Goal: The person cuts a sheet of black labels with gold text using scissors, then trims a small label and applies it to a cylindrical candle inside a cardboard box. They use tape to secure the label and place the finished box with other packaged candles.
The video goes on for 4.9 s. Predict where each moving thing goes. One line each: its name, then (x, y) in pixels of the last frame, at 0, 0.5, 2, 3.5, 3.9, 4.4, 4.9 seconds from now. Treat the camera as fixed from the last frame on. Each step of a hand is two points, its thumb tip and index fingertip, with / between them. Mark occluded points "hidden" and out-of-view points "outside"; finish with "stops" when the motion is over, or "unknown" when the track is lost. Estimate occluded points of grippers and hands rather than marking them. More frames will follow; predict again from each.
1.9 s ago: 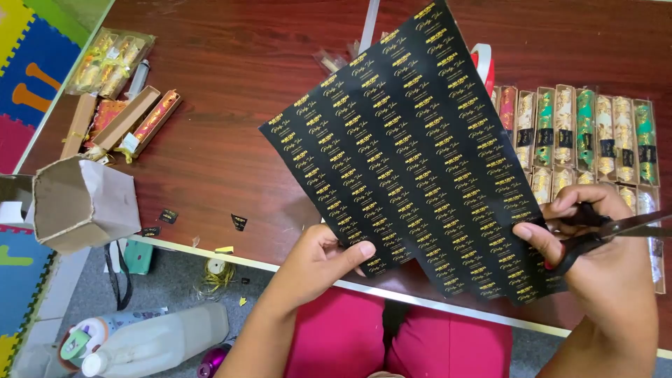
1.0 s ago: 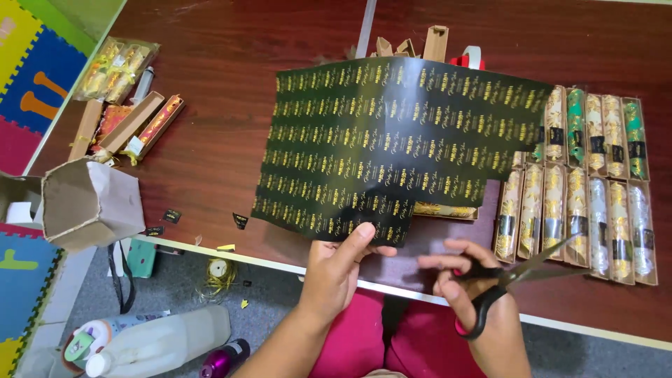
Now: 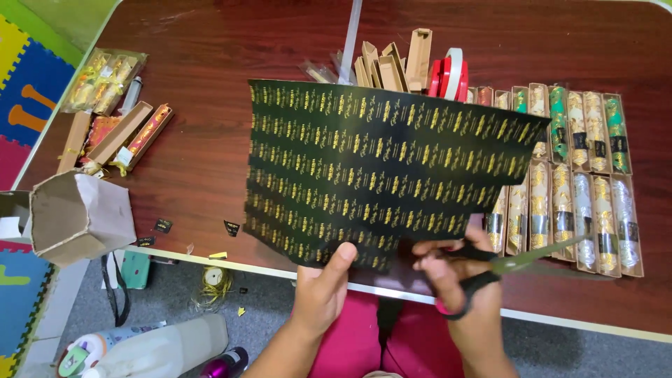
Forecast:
black label sheet with gold text: (378, 163) (377, 191) (355, 183) (331, 178) (283, 172) (283, 173) (281, 184)
black and pink scissors: (502, 266) (549, 245) (567, 252) (555, 244) (481, 265) (438, 280) (450, 276)
left hand: (350, 248)/(331, 204) (332, 256)/(324, 218) (314, 232)/(319, 200) (348, 251)/(353, 230) (327, 239)/(323, 216) (329, 242)/(325, 218) (331, 252)/(323, 225)
right hand: (426, 262)/(440, 238) (469, 226)/(499, 190) (492, 238)/(521, 223) (480, 231)/(506, 214) (436, 292)/(426, 280) (393, 310)/(395, 278) (406, 301)/(406, 278)

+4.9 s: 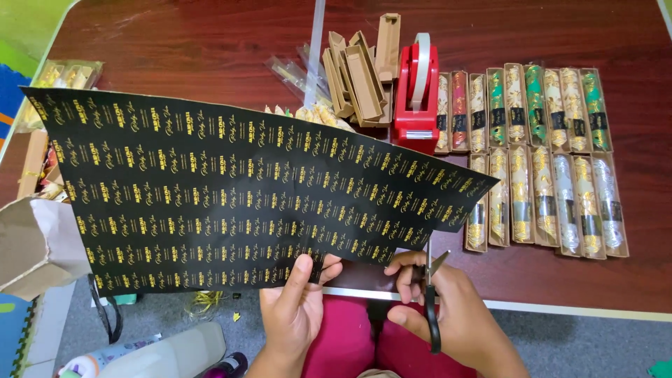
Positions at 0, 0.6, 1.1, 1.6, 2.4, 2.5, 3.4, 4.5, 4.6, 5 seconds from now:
black label sheet with gold text: (247, 194) (251, 210) (252, 211) (270, 192) (290, 199) (291, 200) (291, 193) (288, 197) stops
black and pink scissors: (429, 277) (436, 271) (434, 270) (403, 285) (414, 279) (415, 279) (414, 272) stops
left hand: (306, 261)/(297, 233) (315, 275)/(309, 248) (315, 274)/(303, 245) (328, 266)/(325, 239) (346, 274)/(343, 248) (346, 274)/(345, 250) (345, 272)/(344, 246) (341, 273)/(337, 244) stops
right hand: (385, 310)/(386, 282) (389, 297)/(409, 298) (389, 297)/(408, 296) (366, 326)/(367, 292) (378, 323)/(381, 298) (378, 321)/(369, 283) (378, 318)/(380, 288) (376, 319)/(372, 287) (377, 318)/(363, 272) (374, 320)/(378, 290)

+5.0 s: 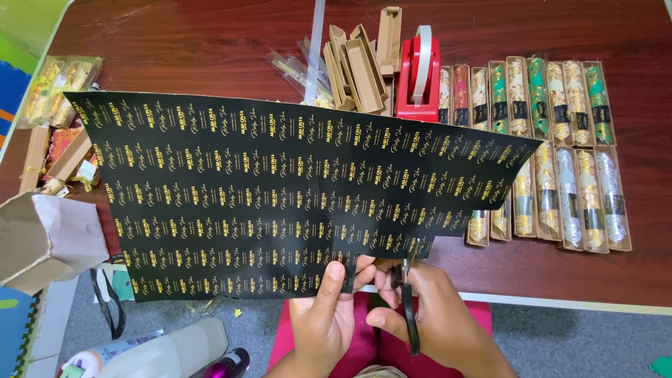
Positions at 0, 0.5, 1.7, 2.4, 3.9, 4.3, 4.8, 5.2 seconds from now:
right hand: (367, 315)/(372, 286) (364, 318)/(365, 286) (357, 317)/(358, 277) (362, 321)/(353, 274) (358, 314)/(384, 306) (355, 311)/(385, 309) (355, 309)/(385, 309) (353, 305)/(382, 310)

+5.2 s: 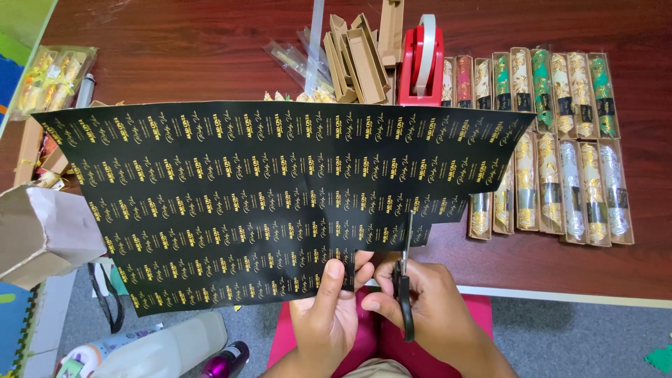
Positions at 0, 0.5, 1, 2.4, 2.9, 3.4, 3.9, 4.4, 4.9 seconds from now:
black label sheet with gold text: (276, 196) (276, 196) (278, 197) (275, 192) (284, 128) (337, 134) (327, 125) (334, 118) (342, 112)
black and pink scissors: (404, 260) (405, 261) (405, 261) (405, 273) (429, 289) (422, 286) (419, 281) (419, 271) (421, 259)
left hand: (337, 266)/(329, 239) (337, 267)/(327, 237) (338, 268)/(330, 239) (336, 264)/(327, 234) (301, 231)/(314, 214) (323, 227)/(340, 225) (322, 222)/(337, 221) (328, 205)/(339, 196) (335, 190)/(345, 187)
right hand: (364, 299)/(394, 301) (362, 298)/(394, 301) (364, 295)/(393, 300) (373, 326)/(389, 307) (405, 355)/(433, 325) (398, 346)/(423, 326) (398, 341)/(426, 325) (398, 318)/(423, 310) (401, 302)/(423, 299)

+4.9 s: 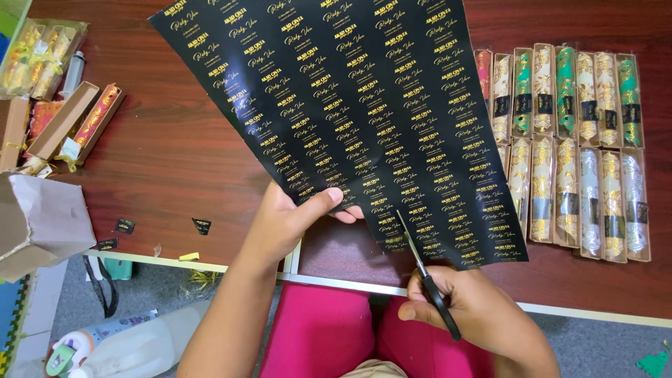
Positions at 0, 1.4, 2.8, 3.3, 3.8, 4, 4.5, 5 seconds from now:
black label sheet with gold text: (352, 103) (201, 115) stops
black and pink scissors: (422, 268) (311, 217) (301, 203) stops
small black label with yellow backing: hidden hidden (386, 246) (386, 246) (383, 242) (385, 245) (396, 278) (447, 245)
left hand: (341, 191)/(352, 188) (192, 134)/(223, 145) (144, 214)/(149, 214) (132, 234)/(113, 269) (83, 262)/(114, 268) (82, 284)/(97, 271) (350, 253)/(362, 244) (450, 261)/(453, 233)
right hand: (399, 311)/(422, 310) (347, 249)/(338, 209) (409, 262)/(401, 240) (421, 247)/(412, 230) (383, 249)/(385, 237) (389, 249)/(384, 232) (395, 290)/(394, 275) (440, 256)/(459, 238)

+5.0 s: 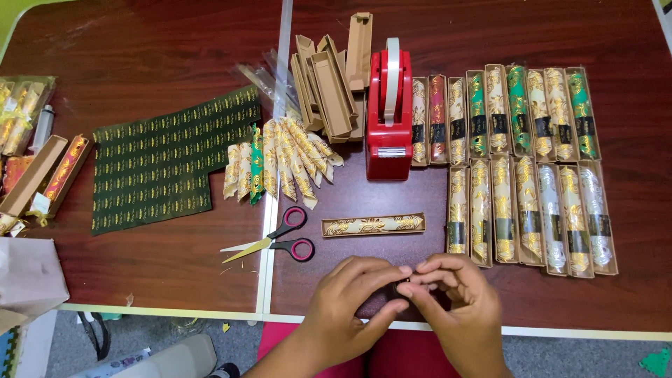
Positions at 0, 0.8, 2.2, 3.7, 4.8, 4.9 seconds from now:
black and pink scissors: (268, 243) (268, 243) (268, 243) (267, 232) (356, 322) (357, 321)
small black label with yellow backing: (407, 279) (396, 285) (399, 298) (217, 287) (205, 290) (256, 300)
left hand: (406, 300)/(406, 272) (402, 291)/(396, 273) (381, 299)/(391, 285) (213, 294)/(217, 281) (207, 301)/(174, 292) (254, 312)/(246, 297)
right hand: (404, 289)/(421, 270) (410, 288)/(413, 262) (413, 305)/(421, 285) (298, 230)/(288, 228) (336, 374)/(330, 328) outside/(341, 335)

